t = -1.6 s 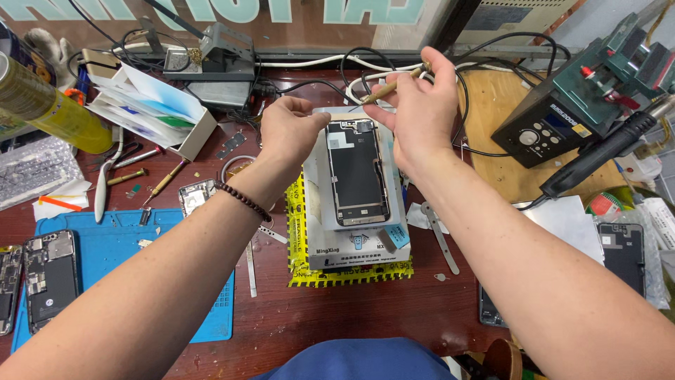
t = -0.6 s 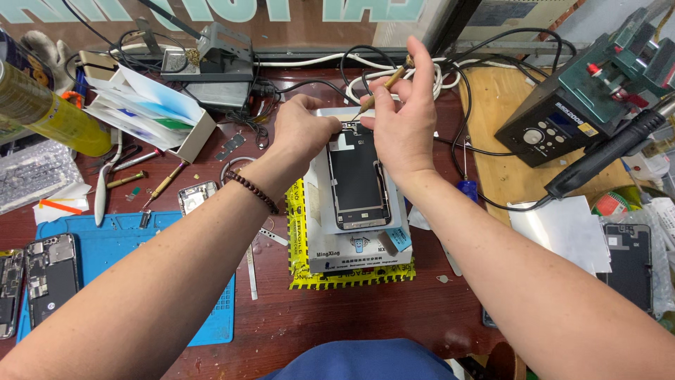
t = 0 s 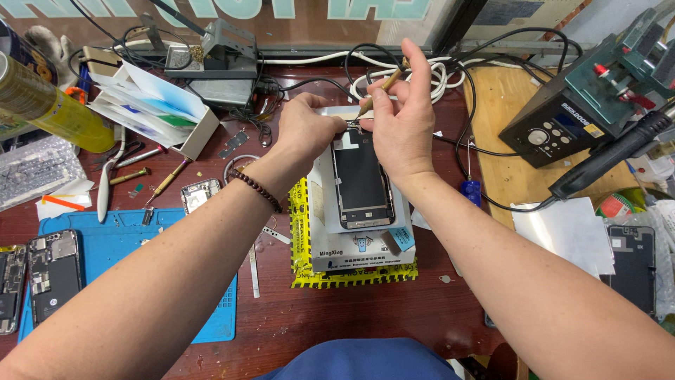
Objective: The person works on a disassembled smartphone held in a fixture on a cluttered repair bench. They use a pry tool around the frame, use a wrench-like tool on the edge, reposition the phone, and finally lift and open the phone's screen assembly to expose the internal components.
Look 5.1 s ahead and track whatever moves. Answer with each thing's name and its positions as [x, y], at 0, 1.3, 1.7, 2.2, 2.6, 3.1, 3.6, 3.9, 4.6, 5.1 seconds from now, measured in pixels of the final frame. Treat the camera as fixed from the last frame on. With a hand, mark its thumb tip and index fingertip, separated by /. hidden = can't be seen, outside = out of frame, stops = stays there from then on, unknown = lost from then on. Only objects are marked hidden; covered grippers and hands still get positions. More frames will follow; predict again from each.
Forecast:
brass precision screwdriver: [381, 89] [369, 91] [360, 95] [355, 94] [353, 97] [353, 102] [358, 101] [433, 76] [444, 180] hidden
left hand: [341, 126]/[324, 104] [342, 126]/[323, 104] [342, 127]/[324, 104] [336, 118]/[321, 100] [330, 127]/[315, 108] [330, 130]/[315, 108] [321, 129]/[304, 105] [342, 148]/[340, 128] [365, 149]/[355, 124] [339, 165]/[337, 164]
right hand: [374, 93]/[405, 43] [364, 92]/[383, 39] [350, 110]/[360, 58] [355, 102]/[352, 57] [356, 99]/[350, 65] [354, 99]/[349, 68] [371, 81]/[372, 48] [472, 51]/[477, 48] [441, 171]/[444, 160] [437, 142]/[439, 134]

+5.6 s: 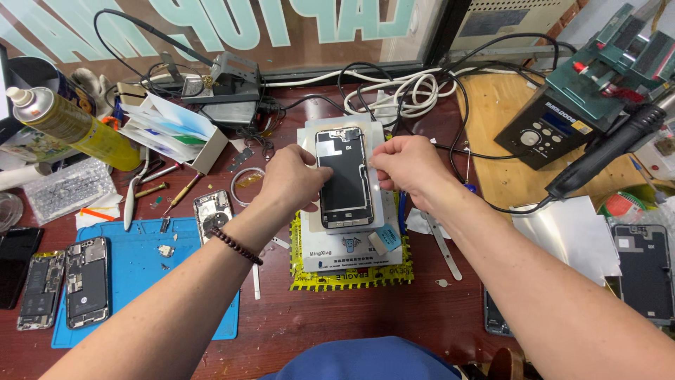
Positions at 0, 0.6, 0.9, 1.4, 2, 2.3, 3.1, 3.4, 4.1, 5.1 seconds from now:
black phone screen assembly: [344, 177] [327, 172] [324, 171] [338, 153] [354, 164] [362, 168] [382, 199] [360, 205] [245, 209] [164, 194]
translucent white screen packaging sleeve: [348, 175] [351, 169] [354, 167] [338, 199] stops
left hand: [332, 169]/[313, 165] [328, 162]/[322, 174] [319, 157]/[310, 161] [316, 129]/[315, 129] [328, 106]/[331, 104] [331, 104]/[332, 109] [360, 145]/[359, 135] [330, 152]/[326, 142] [204, 156]/[208, 146] [91, 280]/[46, 275]
right hand: [372, 160]/[372, 159] [349, 149]/[351, 147] [356, 151]/[359, 148] [344, 125]/[336, 105] [348, 117]/[345, 110] [351, 121]/[349, 103] [403, 191]/[380, 143] [384, 202]/[359, 160] [255, 206]/[242, 174] [175, 191]/[175, 162]

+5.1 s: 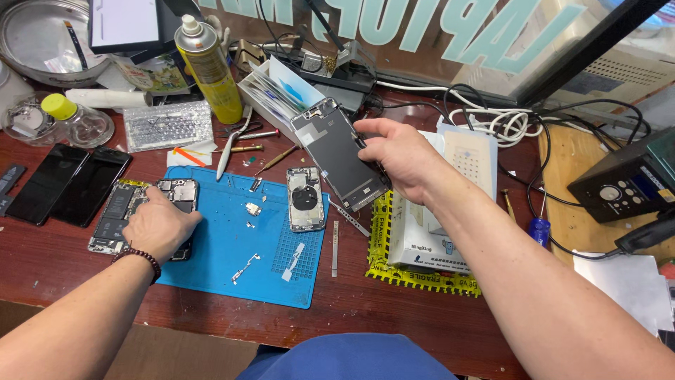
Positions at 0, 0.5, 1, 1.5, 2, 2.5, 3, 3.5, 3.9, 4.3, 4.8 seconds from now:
black phone screen assembly: [340, 154] [515, 120] [641, 160] [605, 119] [547, 98] [503, 112] [491, 124] stops
open phone body with black battery: [176, 216] [317, 142] [488, 172] [462, 174] stops
left hand: [199, 217]/[156, 201] [337, 162]/[309, 106] [507, 199]/[516, 149] [559, 72]/[521, 100] [506, 104]/[499, 111] [473, 112]/[472, 116] [462, 130]/[459, 133] [463, 131]/[460, 136] [462, 134]/[461, 137] [462, 134]/[460, 139] [460, 134]/[455, 141]
right hand: [361, 154]/[352, 128] [544, 132]/[536, 106] [661, 178]/[656, 160] [618, 137]/[611, 124] [543, 124]/[546, 117] [591, 161]/[585, 156] [559, 161]/[554, 151] [557, 157]/[547, 148] [541, 159]/[520, 152] [531, 165]/[513, 155] [527, 166]/[509, 156]

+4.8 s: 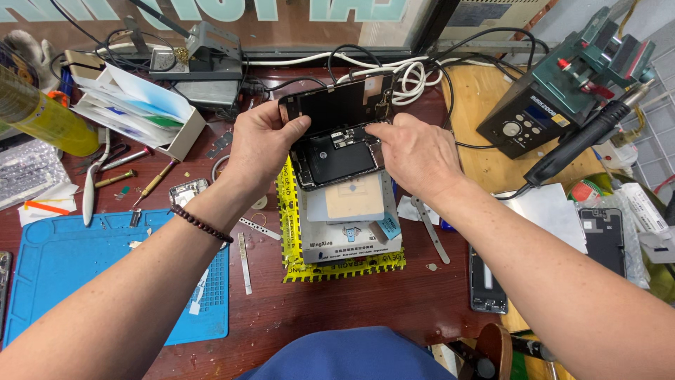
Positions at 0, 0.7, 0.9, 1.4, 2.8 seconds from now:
right hand: [387, 138]/[369, 131] [383, 139]/[368, 131] [383, 138]/[369, 132] [379, 135]/[369, 124] [373, 156]/[348, 139]

